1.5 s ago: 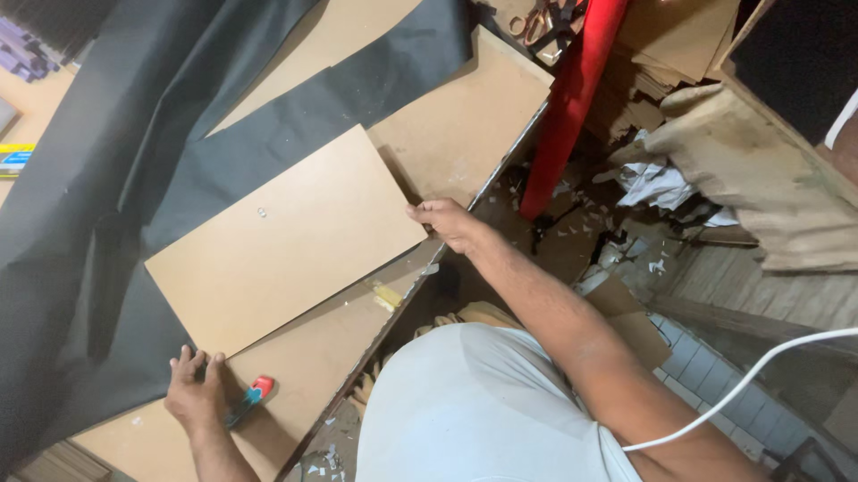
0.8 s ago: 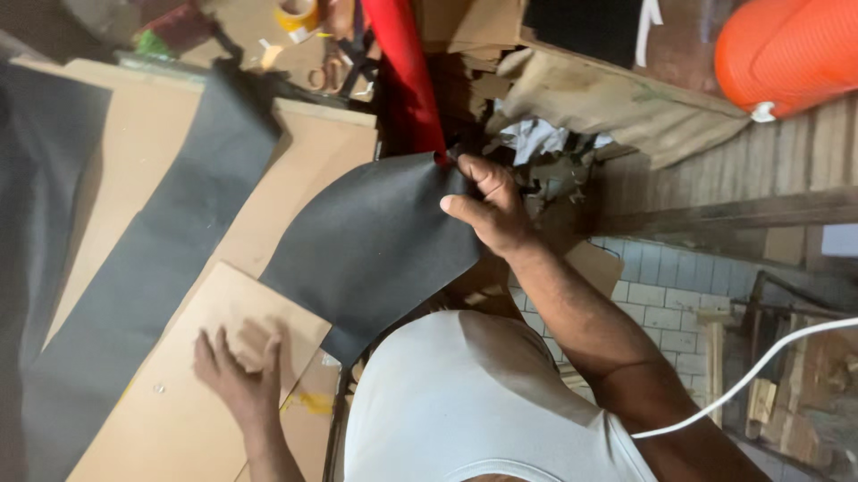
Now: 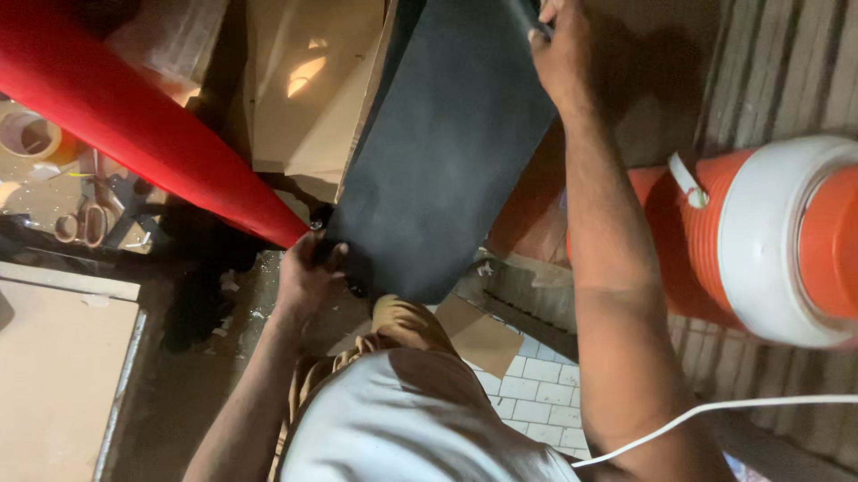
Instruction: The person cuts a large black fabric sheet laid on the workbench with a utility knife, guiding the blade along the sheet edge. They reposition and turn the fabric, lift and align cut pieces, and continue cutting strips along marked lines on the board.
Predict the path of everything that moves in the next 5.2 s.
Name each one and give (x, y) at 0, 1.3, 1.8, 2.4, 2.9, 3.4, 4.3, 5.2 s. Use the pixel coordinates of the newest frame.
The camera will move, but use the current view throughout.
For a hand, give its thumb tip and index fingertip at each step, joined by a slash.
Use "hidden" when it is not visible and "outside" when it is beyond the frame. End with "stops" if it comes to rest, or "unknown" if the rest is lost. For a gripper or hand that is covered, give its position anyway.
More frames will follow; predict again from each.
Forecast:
rectangular black fabric piece: (442, 147) (405, 140) stops
left hand: (345, 247)/(335, 246) outside outside outside outside outside outside outside
right hand: (530, 24)/outside (43, 415)/(21, 390) outside outside outside outside outside outside

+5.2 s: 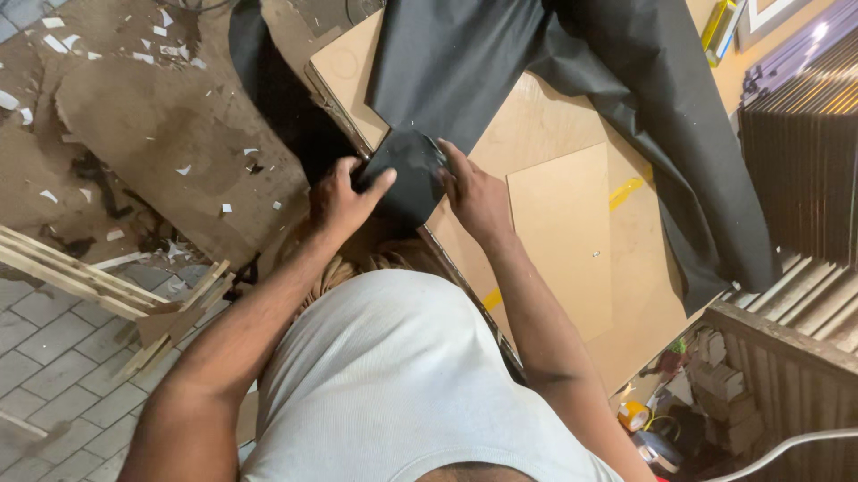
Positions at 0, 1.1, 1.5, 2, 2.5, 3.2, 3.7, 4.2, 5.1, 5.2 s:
teal and red utility knife: (436, 151) (474, 202) (482, 221) stops
long black fabric strip: (335, 154) (335, 166) (352, 169) (582, 212) (601, 371) (599, 481) outside outside hidden hidden
left hand: (391, 177)/(354, 162) (364, 163)/(351, 168) (385, 185)/(370, 187) (440, 184)/(432, 167) (635, 354)/(627, 327) outside/(625, 470) outside (579, 458)/(585, 470) (538, 357)/(541, 359) (541, 342)/(543, 347)
right hand: (441, 171)/(444, 141) (476, 209)/(468, 184) (405, 231)/(415, 187) (669, 254)/(696, 256) (610, 429)/(672, 384) outside outside outside outside (582, 466)/(585, 465)

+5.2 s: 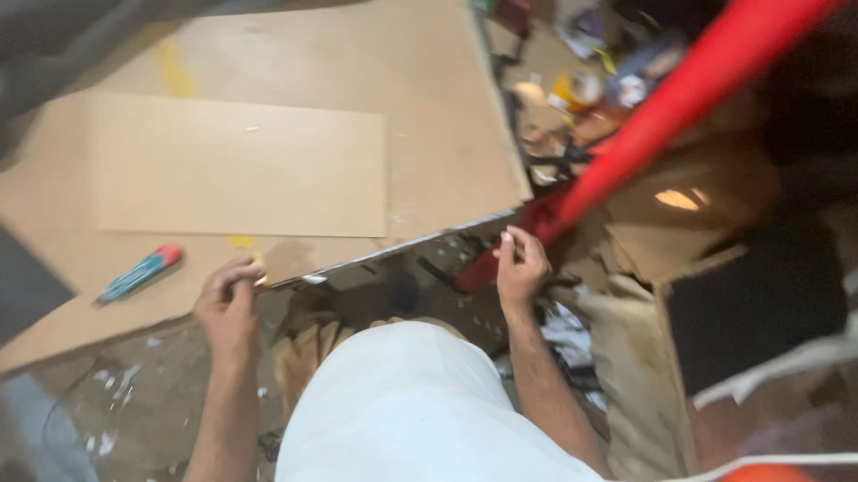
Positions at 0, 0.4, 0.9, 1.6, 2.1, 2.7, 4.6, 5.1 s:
tan rectangular template board: (244, 169) (244, 169) (253, 164) (297, 174) (297, 174) hidden hidden (301, 114)
teal and red utility knife: (139, 274) (139, 274) (139, 274) (139, 274) (139, 274) (139, 274) (237, 273) (136, 207)
large black fabric sheet on a roll: (60, 47) (60, 47) (60, 47) (60, 47) outside (11, 74) (118, 159) (118, 159)
left hand: (246, 274)/(254, 273) (61, 264)/(55, 256) (4, 262)/outside outside outside outside (251, 254)/(254, 247) (168, 189)/(150, 177)
right hand: (509, 235)/(511, 228) (362, 196)/(375, 178) (338, 195)/(389, 159) outside outside (413, 142)/(421, 143) unknown

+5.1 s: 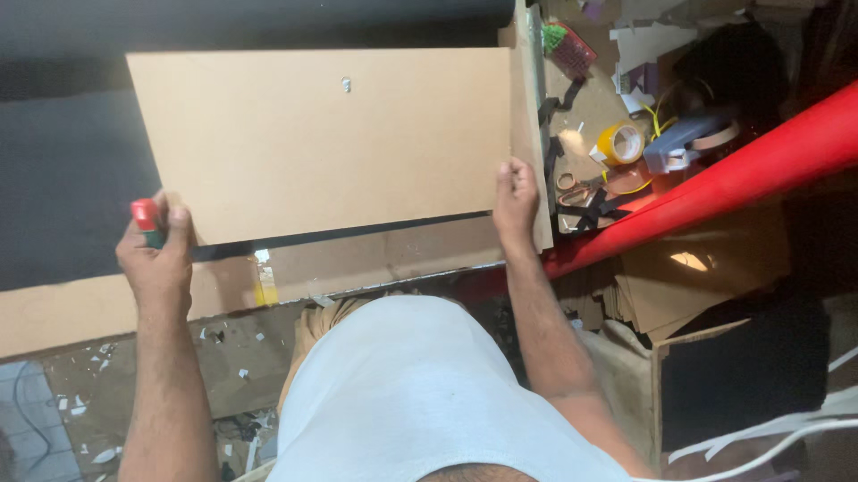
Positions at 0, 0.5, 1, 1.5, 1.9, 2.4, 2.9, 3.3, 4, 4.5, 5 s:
tan rectangular template board: (332, 138) (346, 162) (366, 168) (371, 164) (378, 163) (377, 166) (365, 168) (366, 165) (369, 165) (373, 166) (385, 161)
teal and red utility knife: (149, 225) (213, 249) (237, 255) (241, 256) (239, 256) (241, 260) (240, 263) (243, 260) (246, 259) (251, 256) (249, 253)
left hand: (186, 212)/(168, 196) (240, 251)/(225, 233) (255, 257)/(249, 235) (259, 250)/(248, 234) (261, 253)/(248, 238) (262, 252)/(248, 241) (261, 261)/(253, 252) (263, 258)/(255, 249) (264, 256)/(253, 241) (265, 250)/(252, 234) (260, 249)/(243, 230)
right hand: (505, 168)/(506, 163) (490, 210)/(496, 199) (510, 217)/(514, 208) stops

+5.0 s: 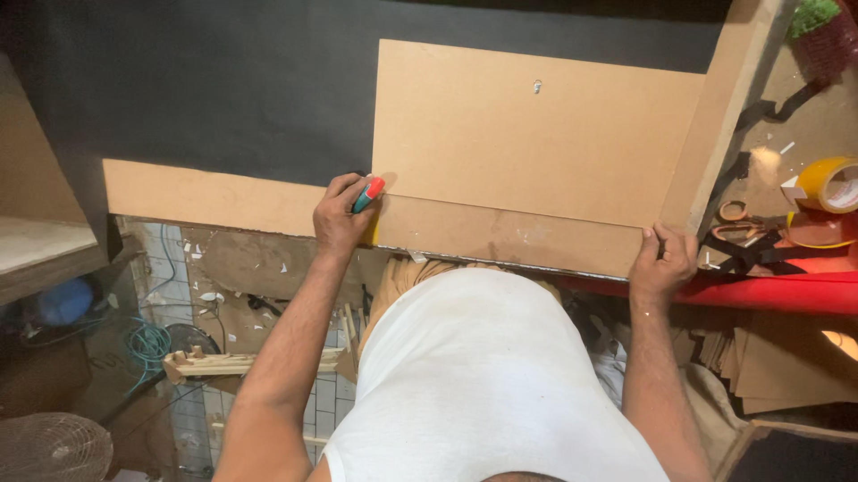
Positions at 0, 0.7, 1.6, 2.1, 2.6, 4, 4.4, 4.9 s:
tan rectangular template board: (530, 134) (489, 139) stops
teal and red utility knife: (366, 195) (541, 222) (399, 23) (411, 28) (441, 31) (522, 30) (410, 31) (416, 28)
left hand: (379, 198)/(368, 176) (519, 223)/(525, 197) (452, 130)/(416, 81) (453, 140)/(420, 79) (456, 136)/(420, 76) (457, 139)/(419, 78) (458, 136)/(434, 105) (462, 150)/(431, 108)
right hand: (648, 231)/(660, 225) (531, 226)/(540, 166) (407, 32)/(378, 10) (414, 37)/(386, 23) (443, 40)/(414, 26) (521, 41)/(494, 11) (405, 36)/(398, 24) (409, 36)/(396, 20)

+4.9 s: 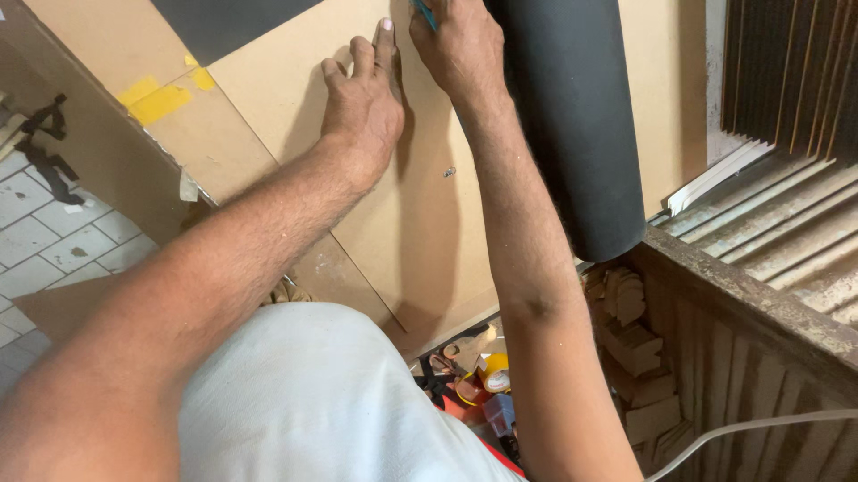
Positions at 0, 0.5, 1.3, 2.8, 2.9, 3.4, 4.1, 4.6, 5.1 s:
tan rectangular template board: (373, 174) (373, 174) (373, 174) (373, 174) (373, 174) (373, 174) (373, 174) (402, 241) (409, 261)
teal and red utility knife: (425, 13) (458, 105) (310, 236) hidden hidden (117, 99) outside stops
left hand: (344, 149)/(359, 82) (353, 139)/(378, 56) (346, 112)/(389, 98) (313, 69)/(379, 92) (310, 56)/(375, 88) (341, 95)/(379, 109) (176, 45)/(224, 8) (203, 73)/(252, 34) (211, 82)/(260, 33)
right hand: (413, 10)/outside (455, 106)/(451, 59) (296, 240)/(325, 222) outside/(330, 3) (246, 0)/(274, 24) (102, 96)/(162, 96) (297, 214)/(335, 238) (430, 331)/(438, 339) (449, 360)/(438, 344)

